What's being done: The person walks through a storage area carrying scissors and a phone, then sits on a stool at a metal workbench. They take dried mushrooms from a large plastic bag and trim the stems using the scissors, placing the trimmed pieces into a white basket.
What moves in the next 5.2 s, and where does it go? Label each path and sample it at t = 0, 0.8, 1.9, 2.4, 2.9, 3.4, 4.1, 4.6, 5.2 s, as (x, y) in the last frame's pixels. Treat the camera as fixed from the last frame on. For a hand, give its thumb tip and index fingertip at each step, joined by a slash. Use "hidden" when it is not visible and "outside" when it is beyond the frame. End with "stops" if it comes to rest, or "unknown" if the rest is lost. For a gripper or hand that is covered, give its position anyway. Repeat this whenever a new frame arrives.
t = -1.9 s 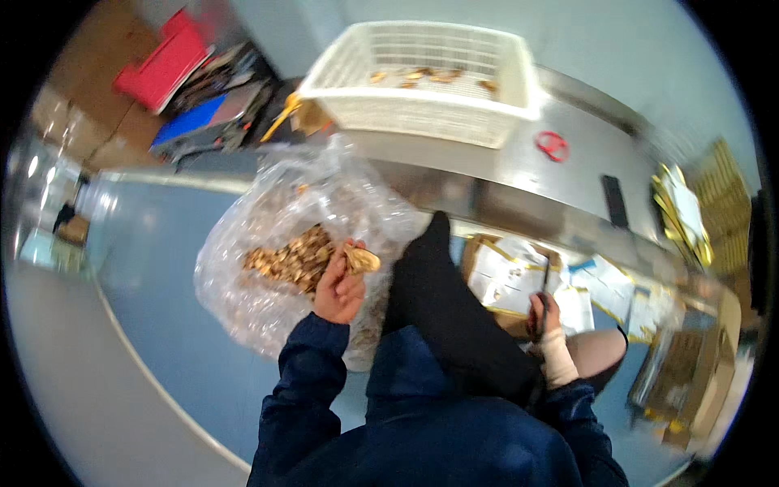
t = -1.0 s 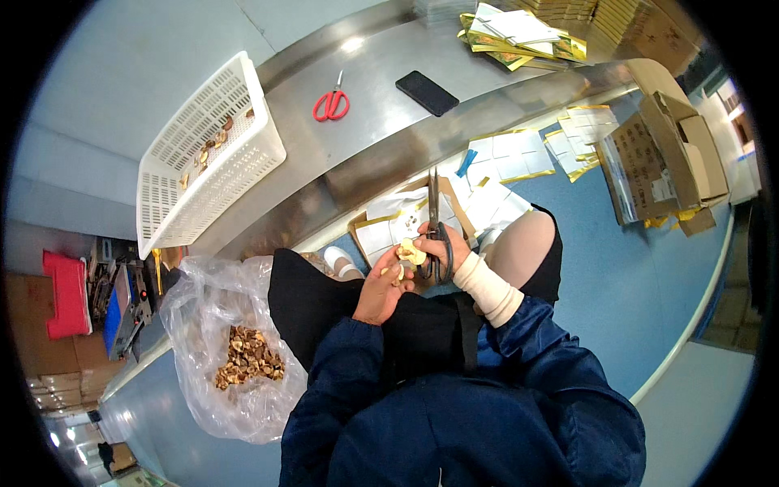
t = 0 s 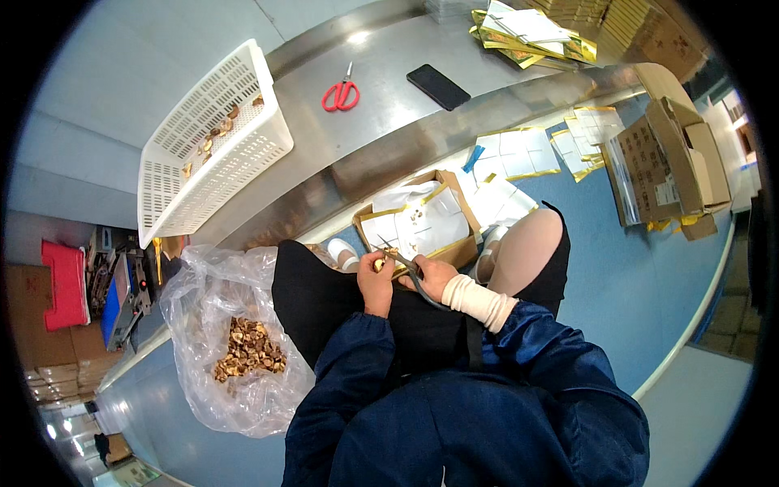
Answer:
large black scissors: (408, 265) (411, 272) (424, 240) (419, 244) (406, 257) (409, 264) (411, 269) (424, 257) (452, 253)
few dried mushroom slices: (382, 264) (390, 264) (391, 255) (402, 261) (383, 265) (385, 265) (391, 270) (381, 266) hidden
left hand: (389, 259)/(382, 256) (397, 261)/(393, 260) (378, 253)/(376, 237) (401, 257)/(404, 247) (376, 250)/(381, 249) (382, 253)/(384, 252) (389, 257)/(391, 258) (377, 255)/(381, 252) (153, 231)/(167, 216)
right hand: (403, 280)/(419, 270) (401, 278)/(420, 274) (411, 254)/(412, 248) (409, 259)/(408, 253) (402, 276)/(410, 256) (404, 279)/(418, 271) (403, 279)/(418, 274) (411, 262)/(426, 266) (431, 244)/(440, 249)

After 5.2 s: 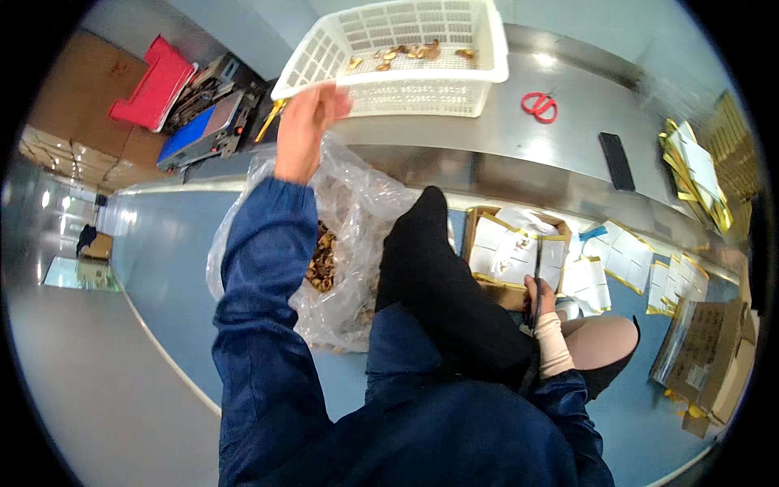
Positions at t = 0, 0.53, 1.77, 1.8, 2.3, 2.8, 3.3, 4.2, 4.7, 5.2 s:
large black scissors: (537, 296) (544, 290) (538, 284) (539, 284) (542, 276) (528, 272) (532, 269) (514, 278) (504, 288) (511, 280)
handful of dried mushroom slices: hidden hidden (287, 265) (288, 262) (484, 246) (498, 262) (499, 254) (490, 265) (487, 272) (437, 90)
left hand: (315, 89)/(336, 87) (323, 262)/(311, 244) (274, 253)/(284, 249) (275, 246)/(285, 242) (476, 228)/(486, 227) (493, 234)/(503, 246) (491, 234)/(501, 241) (497, 249)/(498, 253) (493, 263)/(490, 266) (440, 67)/(444, 73)
right hand: (528, 277)/(528, 285) (533, 287)/(537, 297) (526, 279)/(529, 285) (528, 280)/(530, 286) (529, 277)/(526, 275) (510, 284)/(514, 276) (514, 283)/(518, 272) (505, 281)/(511, 279) (495, 286)/(500, 297) (500, 279)/(505, 287)

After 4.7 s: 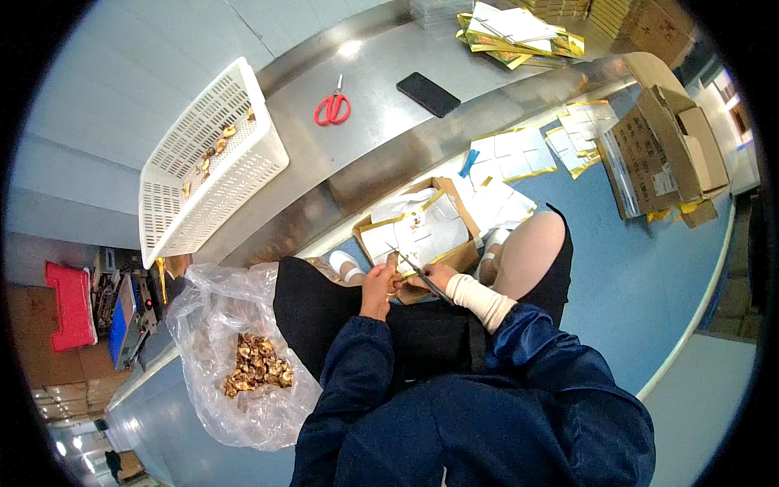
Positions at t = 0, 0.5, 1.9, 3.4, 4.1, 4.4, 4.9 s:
large black scissors: (420, 274) (425, 261) (416, 256) (413, 281) (413, 280) (420, 275) (414, 255)
handful of dried mushroom slices: (393, 274) (232, 180) (392, 259) (392, 282) (398, 282) (400, 276) (394, 261)
left hand: (392, 264)/(394, 267) (221, 161)/(228, 162) (387, 256)/(391, 254) (396, 274)/(393, 281) (397, 274)/(394, 277) (399, 267)/(397, 271) (384, 247)/(390, 243)
right hand: (408, 280)/(425, 282) (413, 269)/(426, 269) (405, 270)/(416, 258) (405, 290)/(423, 282) (405, 288)/(423, 279) (407, 287)/(426, 279) (403, 262)/(407, 268)

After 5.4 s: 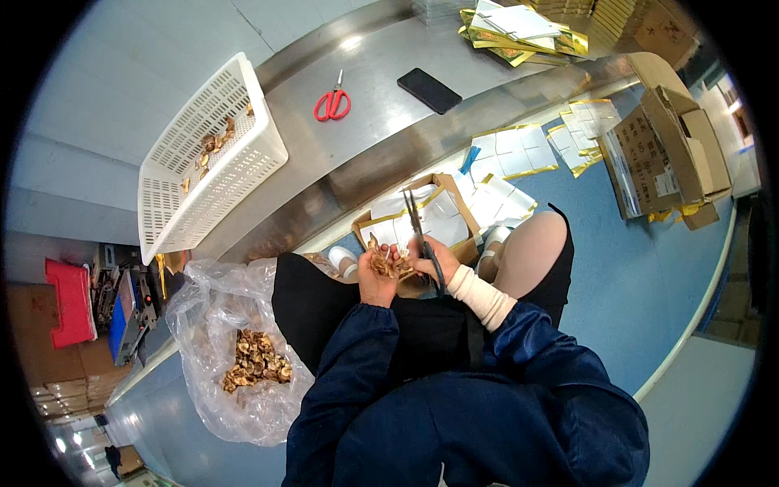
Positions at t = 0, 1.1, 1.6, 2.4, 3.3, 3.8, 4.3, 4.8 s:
large black scissors: (422, 243) (416, 263) (422, 258) (439, 230) (418, 245) (416, 260) (424, 258) (419, 249)
handful of dried mushroom slices: (386, 261) (399, 272) (385, 265) (390, 264) (405, 262) (399, 267) (379, 263) (378, 257)
left hand: (373, 249)/(379, 247) (397, 259)/(400, 260) (385, 253)/(390, 252) (387, 252)/(392, 251) (406, 255)/(412, 253) (401, 261)/(399, 256) (375, 250)/(381, 248) (367, 250)/(371, 244)
right hand: (411, 263)/(409, 249) (410, 279)/(426, 263) (411, 268)/(426, 265) (424, 243)/(425, 233) (414, 259)/(420, 244) (413, 276)/(422, 263) (414, 265)/(429, 263) (411, 267)/(412, 259)

